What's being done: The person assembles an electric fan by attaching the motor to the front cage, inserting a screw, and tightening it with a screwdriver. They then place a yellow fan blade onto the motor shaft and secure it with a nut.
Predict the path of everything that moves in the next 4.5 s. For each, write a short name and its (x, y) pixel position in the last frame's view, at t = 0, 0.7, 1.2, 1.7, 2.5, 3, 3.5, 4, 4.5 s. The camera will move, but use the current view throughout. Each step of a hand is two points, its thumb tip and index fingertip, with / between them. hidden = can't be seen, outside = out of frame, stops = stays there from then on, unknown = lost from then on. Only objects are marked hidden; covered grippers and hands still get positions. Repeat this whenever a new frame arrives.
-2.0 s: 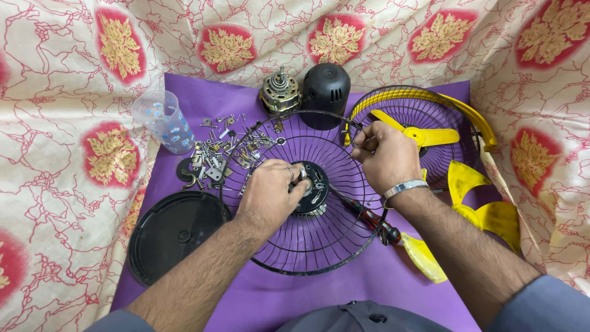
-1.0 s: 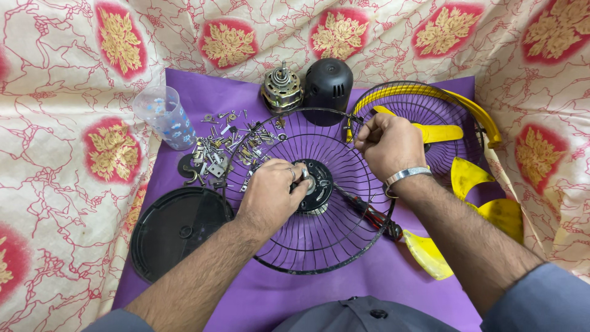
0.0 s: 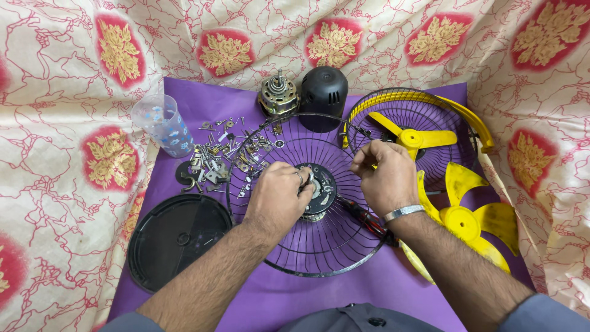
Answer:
right hand: (359, 165)/(359, 163) (347, 165)/(356, 160) (349, 155)/(357, 150) (341, 166)/(345, 163) (336, 181)/(337, 174) (337, 181)/(340, 175) (375, 166)/(377, 161) (378, 159)/(377, 155) (375, 156)/(374, 151)

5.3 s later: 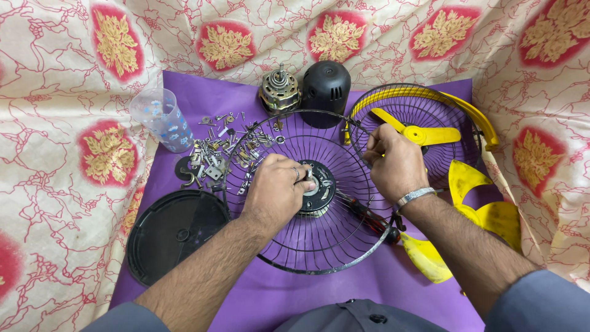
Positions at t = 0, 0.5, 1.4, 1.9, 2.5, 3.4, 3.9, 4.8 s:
red and black screwdriver: (371, 219) (371, 219) hidden hidden hidden (365, 214) (377, 194) (370, 117)
right hand: (369, 153)/(374, 148) (348, 170)/(343, 162) (333, 180)/(328, 166) (322, 188)/(330, 171) (320, 185)/(333, 181) (386, 213)/(393, 201) (391, 206)/(401, 194) (367, 111)/(405, 61)

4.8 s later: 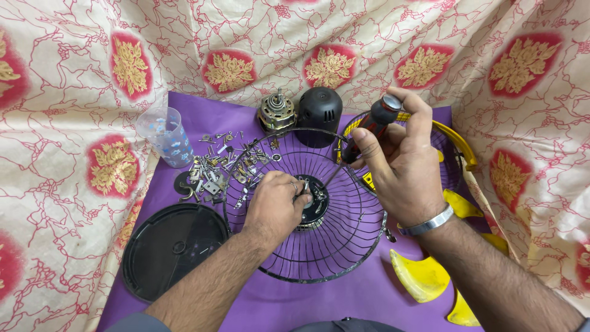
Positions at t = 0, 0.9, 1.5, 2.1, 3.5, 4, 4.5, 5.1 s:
red and black screwdriver: (361, 138) (350, 139) (348, 145) (350, 141) (348, 144) (339, 138) stops
right hand: (360, 134)/(391, 92) (351, 134)/(367, 87) (340, 136)/(373, 116) (350, 138)/(382, 115) (343, 143)/(383, 121) (339, 139)/(366, 108) (338, 144)/(361, 111) (332, 141)/(360, 107)

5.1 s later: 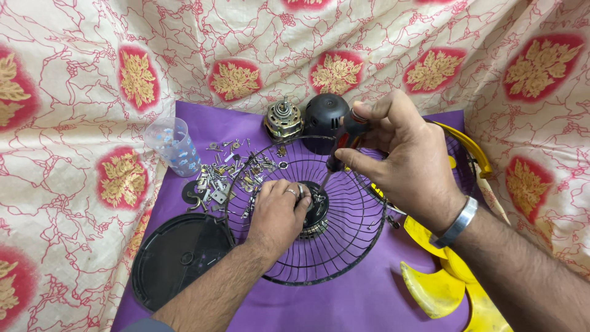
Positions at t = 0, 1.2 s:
small metal screw: (319, 197) (329, 209)
left hand: (308, 199)/(304, 195) (318, 210)/(317, 197)

